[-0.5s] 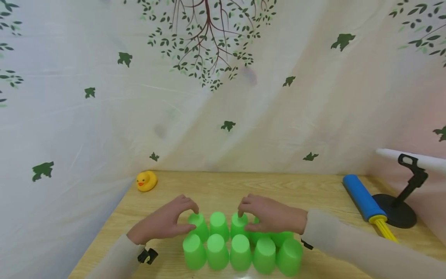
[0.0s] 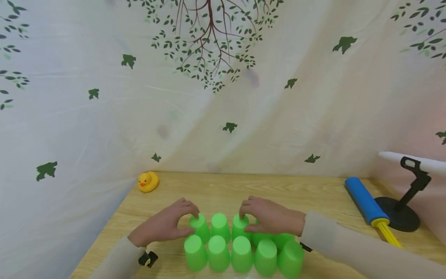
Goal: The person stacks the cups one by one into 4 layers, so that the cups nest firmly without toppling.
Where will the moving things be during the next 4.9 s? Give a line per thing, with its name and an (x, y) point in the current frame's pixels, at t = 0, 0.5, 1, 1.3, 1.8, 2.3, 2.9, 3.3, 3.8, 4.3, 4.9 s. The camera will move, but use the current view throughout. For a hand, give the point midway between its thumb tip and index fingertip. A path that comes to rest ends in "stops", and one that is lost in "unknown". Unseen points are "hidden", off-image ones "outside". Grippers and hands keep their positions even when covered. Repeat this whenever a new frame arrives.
green plastic cup: (199, 226) (200, 227) (202, 210) (208, 196) (213, 188) (211, 186) stops
green plastic cup: (240, 226) (241, 226) (242, 207) (243, 194) (237, 188) (230, 185) stops
left hand: (197, 225) (197, 223) (200, 204) (206, 189) (212, 181) (210, 181) (211, 179) (211, 179) (211, 179) (202, 185) (209, 207)
right hand: (244, 226) (244, 226) (245, 202) (246, 188) (237, 182) (231, 179) (229, 179) (228, 179) (229, 178) (241, 178) (255, 191)

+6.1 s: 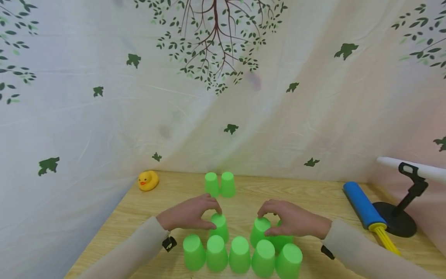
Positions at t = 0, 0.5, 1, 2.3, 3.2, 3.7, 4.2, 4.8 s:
green plastic cup: (219, 226) (219, 226) (223, 210) (245, 193) (246, 191) (245, 186) stops
green plastic cup: (261, 230) (261, 231) (259, 215) (266, 195) (268, 196) (263, 186) stops
left hand: (219, 222) (220, 221) (222, 203) (247, 188) (248, 185) (246, 181) (245, 180) (240, 178)
right hand: (261, 227) (261, 227) (261, 209) (266, 189) (269, 190) (265, 181) (263, 181) (267, 178)

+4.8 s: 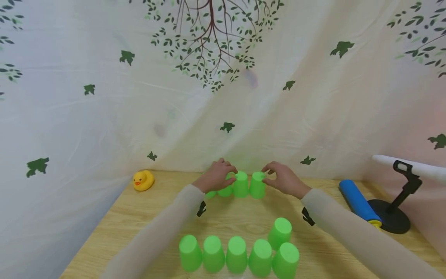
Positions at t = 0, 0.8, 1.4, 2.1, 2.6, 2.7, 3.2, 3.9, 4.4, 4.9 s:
green plastic cup: (190, 253) (190, 253) (190, 253) (191, 254) (191, 254) (191, 254) (191, 254) (190, 225) (198, 202) (209, 183)
green plastic cup: (280, 232) (280, 232) (280, 232) (280, 233) (280, 233) (280, 233) (280, 233) (279, 223) (275, 206) (265, 188)
left hand: (237, 177) (202, 198) (186, 239) (189, 247) (189, 247) (189, 247) (189, 246) (188, 218) (198, 195) (209, 176)
right hand: (263, 177) (280, 206) (288, 226) (286, 230) (284, 230) (285, 230) (284, 229) (284, 217) (279, 201) (269, 183)

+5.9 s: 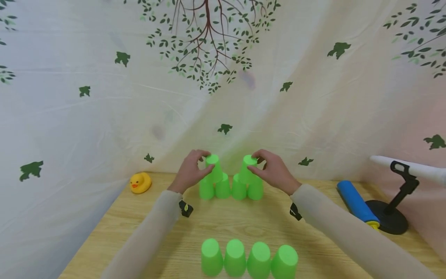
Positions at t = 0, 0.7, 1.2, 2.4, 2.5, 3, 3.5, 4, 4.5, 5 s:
left hand: (213, 160) (212, 160) (212, 160) (202, 166) (200, 169) (198, 198) (208, 230) (213, 245) (213, 252) (212, 251)
right hand: (251, 163) (251, 162) (251, 162) (259, 163) (261, 164) (267, 185) (256, 217) (239, 245) (237, 255) (236, 255)

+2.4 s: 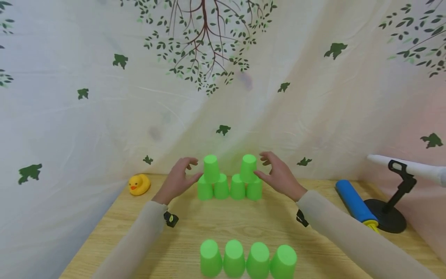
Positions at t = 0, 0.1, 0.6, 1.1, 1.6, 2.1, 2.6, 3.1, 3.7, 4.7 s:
green plastic cup: (211, 258) (211, 258) (211, 258) (211, 258) (211, 258) (211, 258) (211, 259) (210, 251) (211, 219) (231, 168)
green plastic cup: (234, 258) (234, 258) (234, 258) (234, 258) (234, 258) (234, 258) (234, 259) (236, 251) (246, 224) (256, 204)
left hand: (200, 168) (198, 171) (197, 199) (207, 231) (212, 247) (212, 253) (211, 252) (210, 243) (210, 213) (231, 163)
right hand: (258, 163) (260, 164) (265, 186) (255, 218) (239, 246) (236, 256) (235, 256) (238, 247) (250, 221) (261, 201)

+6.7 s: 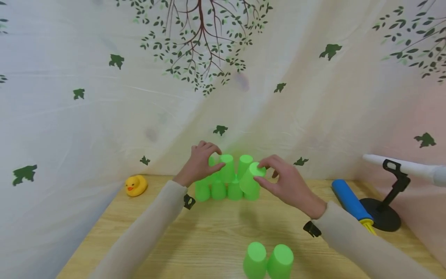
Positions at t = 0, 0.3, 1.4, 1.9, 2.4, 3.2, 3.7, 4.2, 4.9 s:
green plastic cup: (253, 178) (251, 169) (237, 147) stops
left hand: (223, 160) (221, 166) (240, 216) (249, 227) (250, 230) (252, 237) (257, 244) (257, 250) (257, 254)
right hand: (258, 175) (256, 164) (240, 139) (236, 140) (237, 140) (253, 148) (263, 173) (278, 223) (285, 253)

